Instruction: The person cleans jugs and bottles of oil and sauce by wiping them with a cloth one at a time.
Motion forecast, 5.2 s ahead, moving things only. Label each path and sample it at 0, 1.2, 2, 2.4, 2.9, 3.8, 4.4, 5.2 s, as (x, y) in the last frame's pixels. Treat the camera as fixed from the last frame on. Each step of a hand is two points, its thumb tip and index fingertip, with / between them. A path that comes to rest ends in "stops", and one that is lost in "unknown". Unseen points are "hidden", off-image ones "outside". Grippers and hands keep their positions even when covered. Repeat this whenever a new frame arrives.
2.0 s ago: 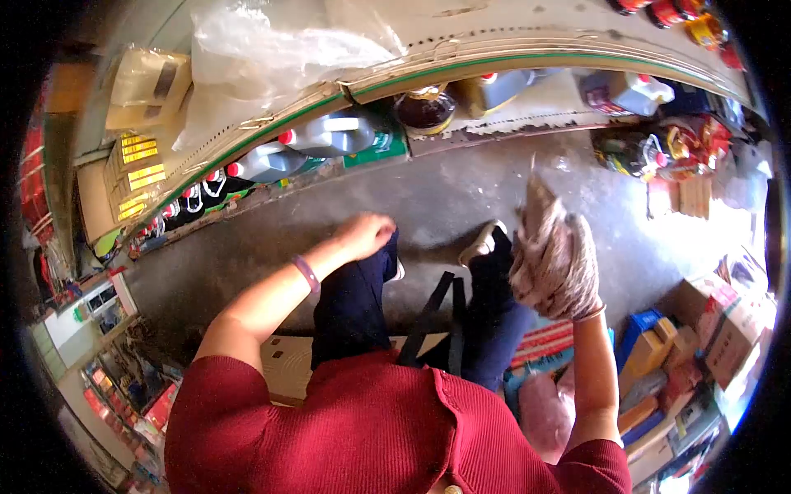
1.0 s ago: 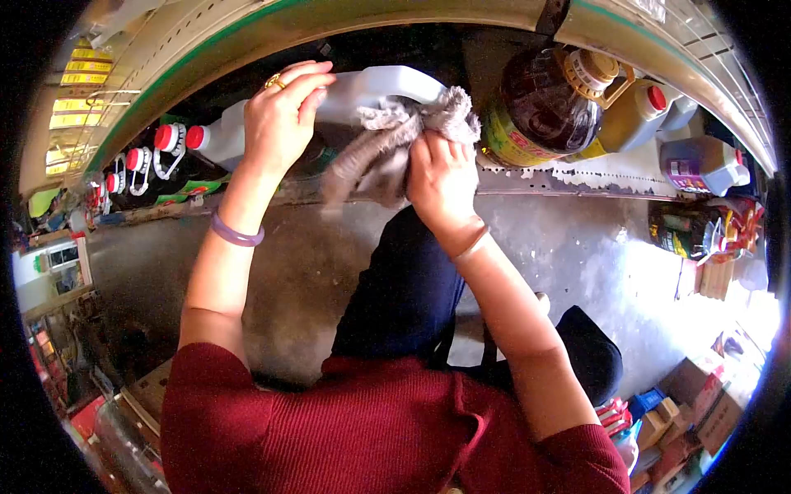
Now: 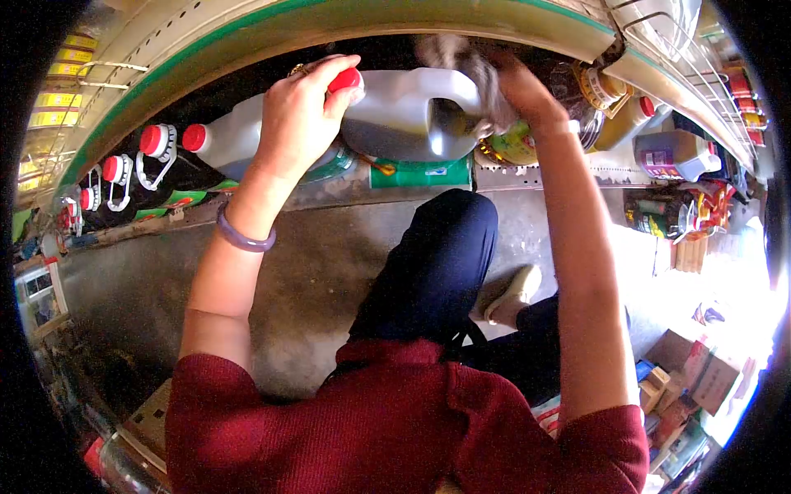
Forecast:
gray-brown cleaning cloth: (467, 72) (419, 181) (492, 130) (425, 71) (376, 144) (425, 147) (433, 146) (437, 141)
white jug with red cap and green label: (408, 117) (415, 121) (416, 120) (414, 132) (400, 187) (395, 182) (402, 176) (402, 186)
left hand: (356, 88)/(355, 60) (358, 89)/(362, 61) (356, 86)/(359, 59) (354, 120)/(357, 93) (352, 225)/(350, 210) (345, 201)/(344, 180) (353, 198)/(350, 175) (352, 214)/(346, 193)
right hand: (470, 69)/(466, 48) (417, 162)/(411, 152) (499, 111)/(490, 94) (427, 59)/(431, 42) (360, 118)/(345, 115) (459, 166)/(420, 103) (463, 158)/(435, 102) (491, 166)/(454, 149)

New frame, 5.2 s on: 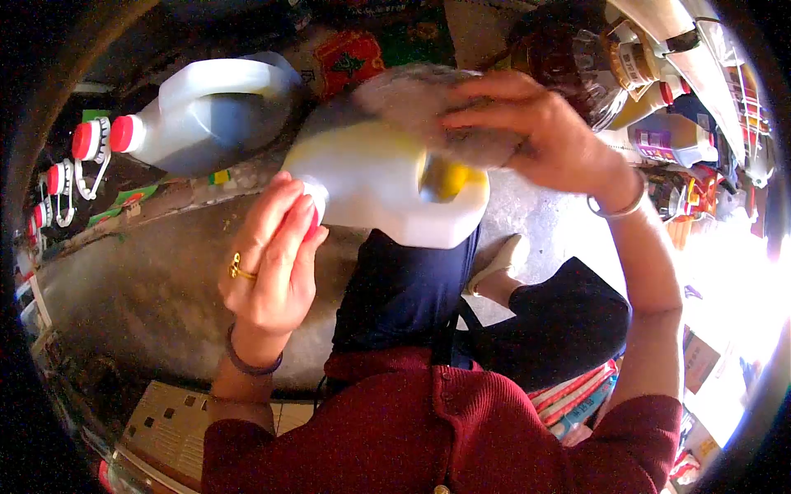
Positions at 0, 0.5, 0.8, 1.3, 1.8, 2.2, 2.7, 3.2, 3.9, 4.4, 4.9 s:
gray-brown cleaning cloth: (433, 111) (546, 162) (342, 48) (288, 84) (291, 60) (186, 84) (231, 142) (229, 148) (299, 226) (151, 197) (228, 186)
white jug with red cap and green label: (386, 173) (400, 75) (324, 90) stops
white jug with red cap and green label: (213, 117) (213, 117) (213, 117) (213, 117) (213, 117) (213, 117) (213, 117) (213, 117) (213, 117) (181, 136) (187, 137)
left hand: (317, 218)/(306, 192) (328, 28)/outside (241, 99)/(219, 62) (236, 176)/(232, 158) (223, 184)/(216, 171) (181, 221)/(168, 208) (196, 223)/(184, 212) (203, 226)/(201, 217) (225, 218)/(224, 206) (181, 204)/(147, 184) (226, 176)/(239, 155)
right hand: (503, 147)/(458, 124) (594, 197)/(580, 124) (444, 45)/outside (328, 44)/(241, 19) (287, 106)/(253, 85) (152, 141)/(136, 111) (246, 184)/(210, 155) (244, 152)/(223, 86) (297, 207)/(270, 174) (183, 127)/(145, 78) (192, 100)/(162, 78)

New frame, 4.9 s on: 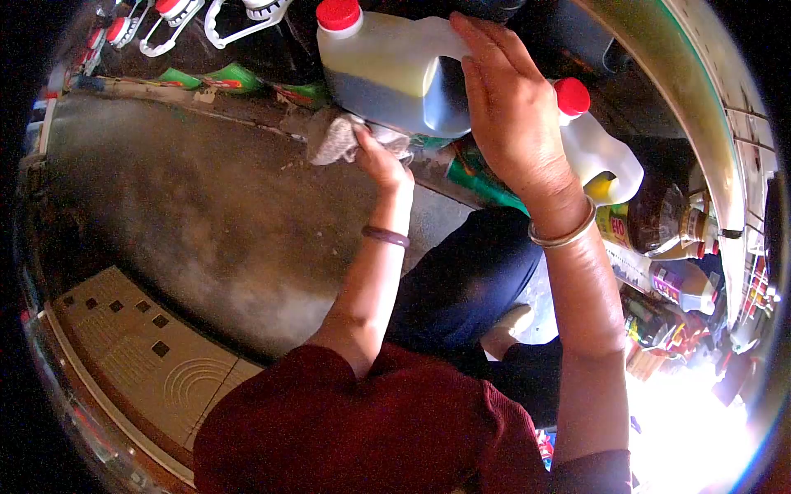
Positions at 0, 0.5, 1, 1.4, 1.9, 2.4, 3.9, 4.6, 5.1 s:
gray-brown cleaning cloth: (349, 136) (419, 165) (277, 103) (444, 166) (459, 142) (457, 141) (348, 142) (247, 52) (304, 111)
white jug with red cap and green label: (398, 74) (394, 78) (374, 136) (351, 217) (402, 200) (393, 198) (393, 80) (388, 69) (392, 71)
left hand: (359, 127)/(372, 115) (384, 137)/(409, 128) (263, 126)/(286, 113) (390, 168)/(415, 149) (472, 138)/(461, 118) (446, 131)/(441, 122) (308, 122)/(336, 117) (287, 63)/(240, 53) (307, 126)/(305, 119)
right hand: (473, 64)/(463, 20) (469, 64)/(454, 20) (444, 184)/(416, 144) (403, 260)/(373, 231) (392, 280)/(369, 248) (397, 275)/(373, 246) (471, 71)/(462, 26) (471, 61)/(469, 15) (473, 67)/(470, 17)

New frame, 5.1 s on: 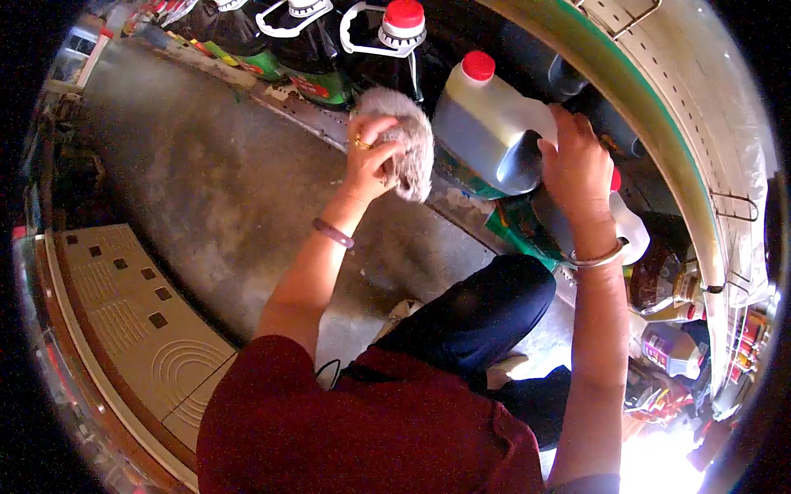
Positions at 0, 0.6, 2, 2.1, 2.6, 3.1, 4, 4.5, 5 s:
gray-brown cleaning cloth: (399, 140) (413, 63) (306, 60) (327, 50) (353, 18) (270, 1) (383, 191) (632, 345) (621, 315)
large clear oil bottle with gold cap and handle: (661, 278) (661, 278) (661, 278) (661, 278) (661, 278) (661, 278) (661, 278) (661, 278) (652, 297)
left hand: (397, 153)/(400, 146) (442, 42)/(452, 40) (295, 93)/(302, 71) (317, 71)/(331, 56) outside outside (355, 174)/(361, 162) (605, 315)/(621, 296) (687, 309)/(702, 291)
right hand: (546, 143)/(554, 106) (549, 139)/(556, 103) (549, 142)/(555, 103) (549, 144)/(556, 106) (548, 140)/(554, 104) (551, 131)/(555, 103) (544, 214)/(579, 165) (630, 353)/(639, 342) (625, 313)/(630, 311)

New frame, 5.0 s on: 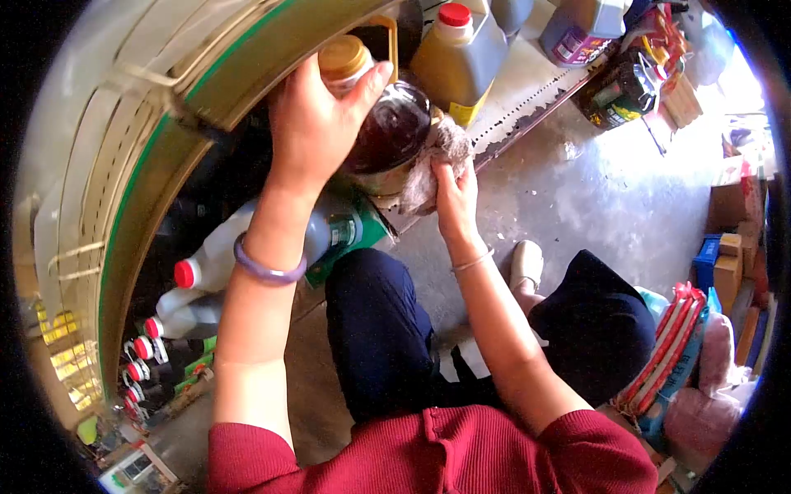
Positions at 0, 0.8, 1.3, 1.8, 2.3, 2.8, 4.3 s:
gray-brown cleaning cloth: (439, 161) (388, 132) (389, 139) (382, 141) (386, 146) (385, 147) (399, 144)
large clear oil bottle with gold cap and handle: (381, 130) (356, 172) (352, 180) (381, 209) (388, 218) (384, 220) (381, 218)
left hand: (376, 68)/(338, 31) (357, 176)/(335, 159) (348, 181)/(326, 167) (393, 277)/(361, 267) (407, 311)/(397, 315) (393, 322)/(378, 324) (408, 288)/(391, 289)
right hand: (435, 156)/(445, 135) (411, 158)/(402, 108) (406, 177)/(405, 139) (397, 140)/(389, 121) (378, 151)/(384, 145) (376, 141)/(376, 133) (395, 176)/(383, 147)

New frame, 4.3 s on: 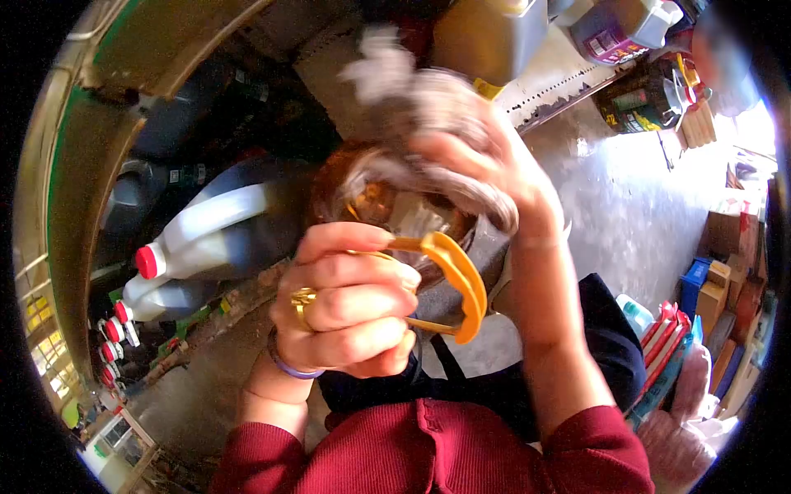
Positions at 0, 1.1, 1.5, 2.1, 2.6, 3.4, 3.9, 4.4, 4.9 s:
gray-brown cleaning cloth: (420, 123) (527, 194) (423, 55) (362, 134) (524, 142) (442, 206) (573, 145) outside (551, 47)
large clear oil bottle with gold cap and handle: (389, 222) (424, 132) (376, 148) (400, 98) (404, 147) (421, 133) (432, 136) (472, 124) (472, 124)
jug with red cap and yellow label: (491, 40) (491, 40) (491, 40) (491, 40) (491, 40) (491, 40) (491, 40) (532, 49) (509, 2)
left hand: (422, 329)/(401, 331) (459, 61)/outside (379, 47)/outside (262, 197)/(200, 131) (414, 71)/outside (429, 68)/(393, 25) (414, 72)/outside outside outside
right hand: (410, 165)/(397, 124) (523, 211)/(542, 167) (439, 91)/outside (318, 169)/(311, 144) (527, 107)/(521, 95) (459, 149)/(459, 117) (597, 126)/(584, 96) (534, 10)/outside (517, 71)/(542, 36)

